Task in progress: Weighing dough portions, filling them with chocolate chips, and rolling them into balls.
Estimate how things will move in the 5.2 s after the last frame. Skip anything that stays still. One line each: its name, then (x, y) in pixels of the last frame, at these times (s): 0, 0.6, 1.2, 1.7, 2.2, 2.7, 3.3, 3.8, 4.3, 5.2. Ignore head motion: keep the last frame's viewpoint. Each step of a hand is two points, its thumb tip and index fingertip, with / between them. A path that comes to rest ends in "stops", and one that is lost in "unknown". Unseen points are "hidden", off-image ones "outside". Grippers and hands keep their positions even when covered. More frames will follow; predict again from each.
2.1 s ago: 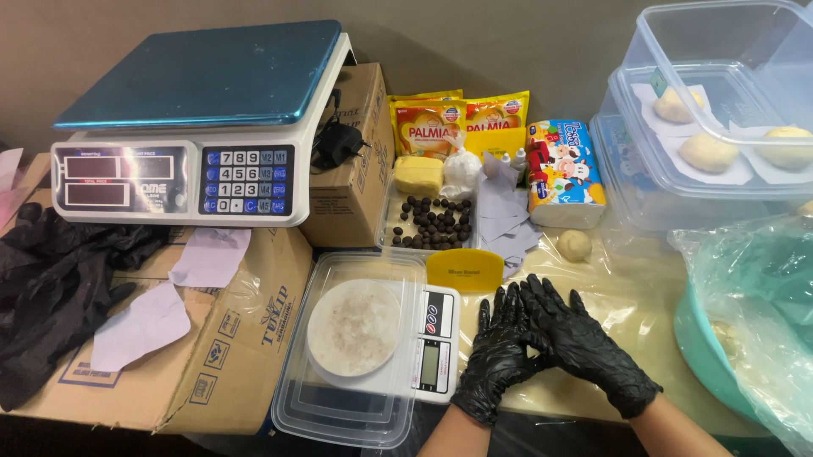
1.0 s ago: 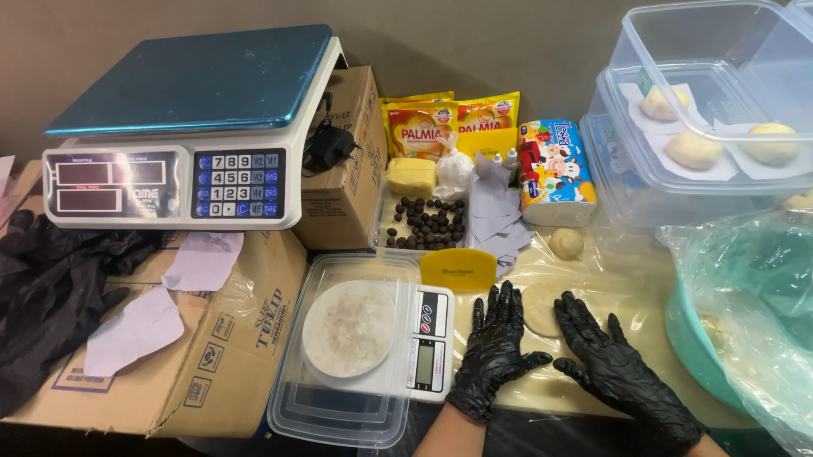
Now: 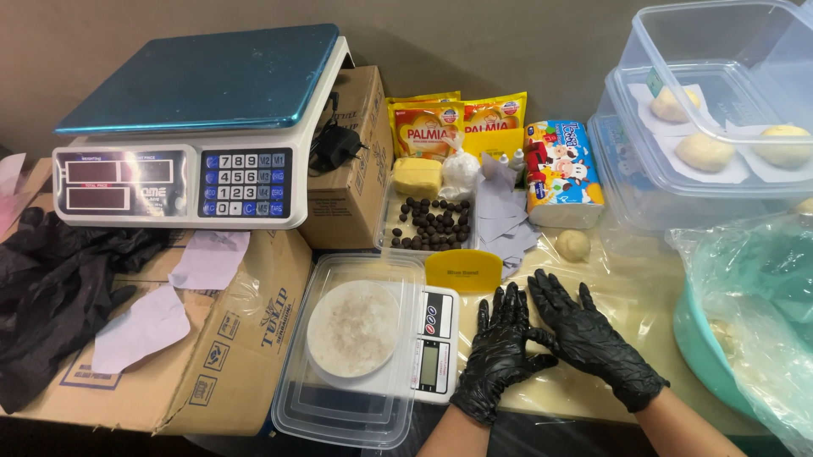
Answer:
pale dough portion: (539, 317) (548, 303) (550, 312) (546, 311) (541, 315) (542, 313) (544, 311) (537, 317) (545, 309) (554, 316)
left hand: (556, 358)/(555, 341) (552, 358)/(523, 296) (554, 361)/(524, 294) (555, 359)/(522, 292) (555, 353)/(523, 292) (551, 355)/(525, 294) (555, 357)/(522, 291) (558, 358)/(522, 290) (556, 356)/(522, 291) (563, 357)/(506, 286)
right hand: (531, 333)/(532, 282) (540, 375)/(535, 318) (565, 364)/(566, 309) (550, 334)/(553, 284) (533, 345)/(538, 289) (529, 357)/(527, 303) (552, 341)/(553, 290) (530, 337)/(531, 285) (546, 340)/(539, 293) (374, 223)/(400, 218)

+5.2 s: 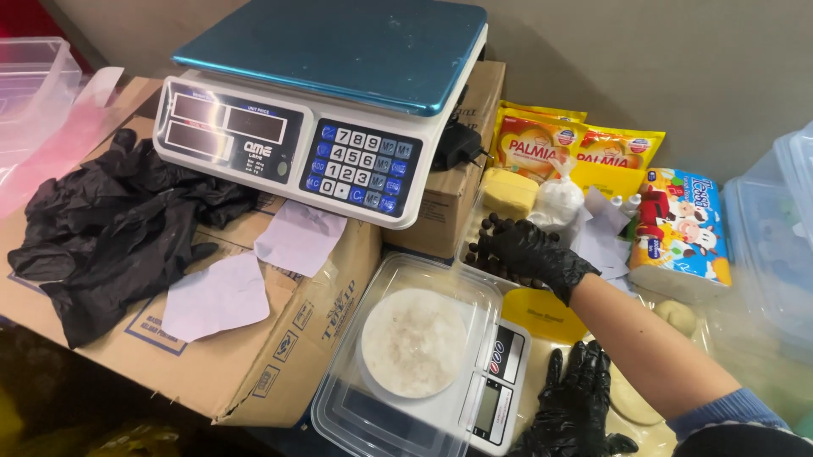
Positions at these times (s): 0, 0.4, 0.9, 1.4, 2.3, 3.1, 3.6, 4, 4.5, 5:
pale dough portion: (634, 395) (634, 395) (634, 395) (634, 395) (638, 410) (660, 414) (658, 411) (659, 410) stops
left hand: (625, 437)/(592, 348) (627, 440)/(597, 352) (639, 444)/(607, 356) (637, 429)/(618, 360) (639, 374)/(616, 354) (693, 403)/(685, 388) (693, 407)/(684, 387) (695, 406)/(683, 390) (691, 405)/(689, 383) (690, 402)/(698, 394)
right hand: (457, 236)/(480, 236) (484, 245)/(488, 229) (611, 291)/(599, 267) (630, 389)/(623, 368) (652, 399)/(648, 383) (647, 402)/(647, 374) (646, 385)/(645, 347) (644, 389)/(643, 367) (661, 397)/(659, 362) (653, 406)/(659, 364)

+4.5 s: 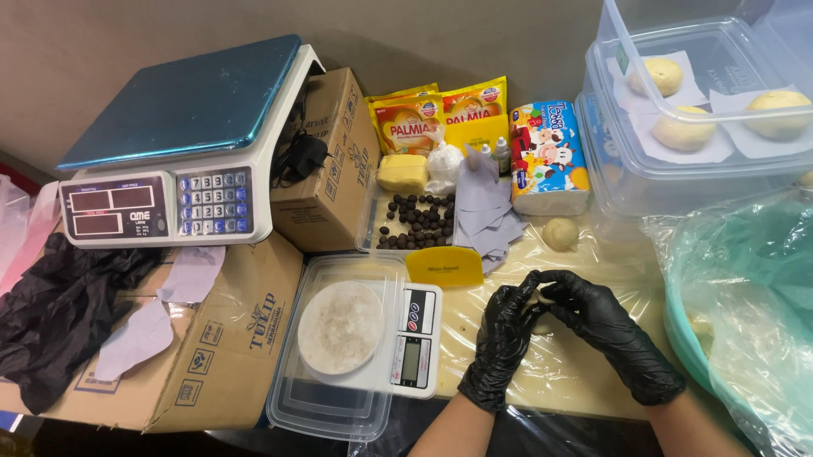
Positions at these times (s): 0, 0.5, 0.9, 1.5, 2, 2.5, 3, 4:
left hand: (544, 303)/(537, 285) (543, 300)/(547, 292) (534, 302)/(536, 287) (541, 302)/(537, 287) (543, 305)/(542, 289) (544, 301)/(541, 284) (540, 297)/(531, 290) (529, 299)/(522, 299)
right hand: (544, 305)/(535, 275) (547, 315)/(543, 278) (541, 310)/(536, 293) (552, 307)/(541, 275) (548, 315)/(541, 293) (539, 308)/(538, 286) (532, 306)/(526, 287) (532, 310)/(525, 291)

